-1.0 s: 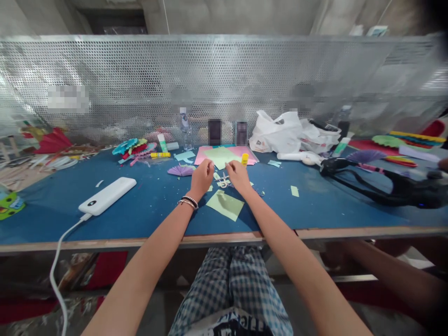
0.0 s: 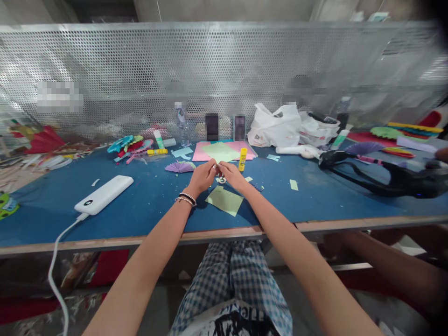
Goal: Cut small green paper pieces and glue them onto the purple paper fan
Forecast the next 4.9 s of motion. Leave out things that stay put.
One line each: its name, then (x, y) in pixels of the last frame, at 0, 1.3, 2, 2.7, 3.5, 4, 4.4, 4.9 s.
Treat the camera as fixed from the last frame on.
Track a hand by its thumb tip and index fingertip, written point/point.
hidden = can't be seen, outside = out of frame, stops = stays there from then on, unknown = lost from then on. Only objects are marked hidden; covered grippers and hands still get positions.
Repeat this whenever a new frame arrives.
left hand: (215, 166)/(217, 172) (215, 166)/(217, 170) (216, 167)/(218, 169) (215, 167)/(215, 171) (214, 168)/(216, 172) (213, 168)/(215, 172) (214, 168)/(215, 172) (202, 158)/(204, 161)
right hand: (220, 165)/(219, 174) (220, 166)/(220, 173) (221, 166)/(222, 173) (221, 165)/(220, 171) (220, 168)/(217, 172) (220, 166)/(218, 173) (219, 165)/(217, 173) (222, 184)/(218, 183)

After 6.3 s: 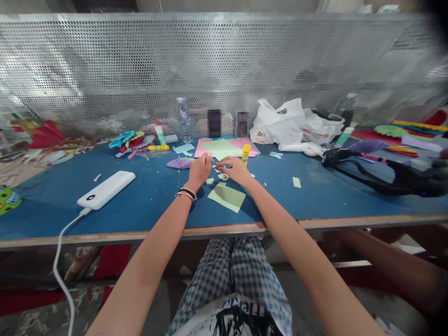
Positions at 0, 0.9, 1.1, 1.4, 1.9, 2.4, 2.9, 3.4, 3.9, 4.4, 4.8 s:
left hand: (210, 156)/(214, 162) (223, 164)/(224, 170) (223, 164)/(225, 169) (220, 162)/(225, 166) (221, 162)/(225, 167) (220, 162)/(225, 167) (221, 164)/(223, 168) (220, 165)/(221, 169) (219, 163)/(220, 166) (221, 160)/(223, 163) (217, 160)/(220, 164)
right hand: (219, 169)/(216, 169) (225, 162)/(222, 162) (225, 162)/(221, 162) (226, 162)/(221, 162) (225, 162)/(221, 161) (225, 162)/(221, 161) (224, 162)/(221, 162) (224, 161)/(222, 163) (225, 163)/(223, 163) (224, 162)/(223, 163) (223, 165)/(220, 161)

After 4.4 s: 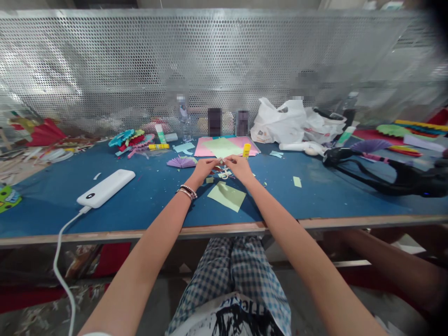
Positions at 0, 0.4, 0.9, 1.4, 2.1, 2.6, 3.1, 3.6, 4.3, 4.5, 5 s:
left hand: (221, 159)/(223, 162) (217, 159)/(220, 163) (219, 161)/(223, 165) (220, 162)/(224, 164) (219, 162)/(223, 165) (218, 162)/(222, 165) (220, 162)/(225, 165) (220, 161)/(223, 157) (222, 162)/(222, 154) stops
right hand: (224, 161)/(223, 162) (223, 164)/(220, 160) (225, 163)/(223, 162) (226, 162)/(223, 161) (224, 160)/(222, 161) (225, 165)/(221, 162) (225, 163)/(223, 163) (224, 163)/(224, 162) (226, 154)/(225, 157) (232, 151)/(228, 155) (232, 151)/(228, 155)

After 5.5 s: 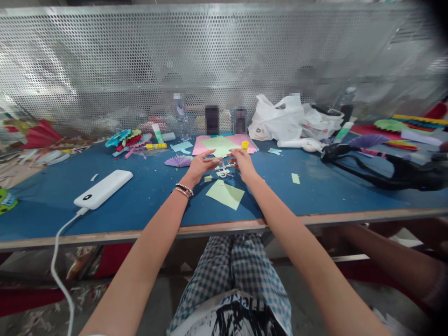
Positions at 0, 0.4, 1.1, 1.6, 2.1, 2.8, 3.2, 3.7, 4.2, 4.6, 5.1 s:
left hand: (219, 161)/(216, 151) (218, 161)/(213, 150) (217, 160)/(210, 150) (220, 163)/(213, 151) (220, 164)/(213, 151) (219, 163)/(214, 148) (221, 162)/(221, 158) (217, 156)/(222, 162) stops
right hand: (232, 151)/(231, 152) (226, 161)/(221, 156) (226, 161)/(220, 157) (223, 164)/(218, 160) (223, 165)/(218, 162) (222, 162)/(220, 158) stops

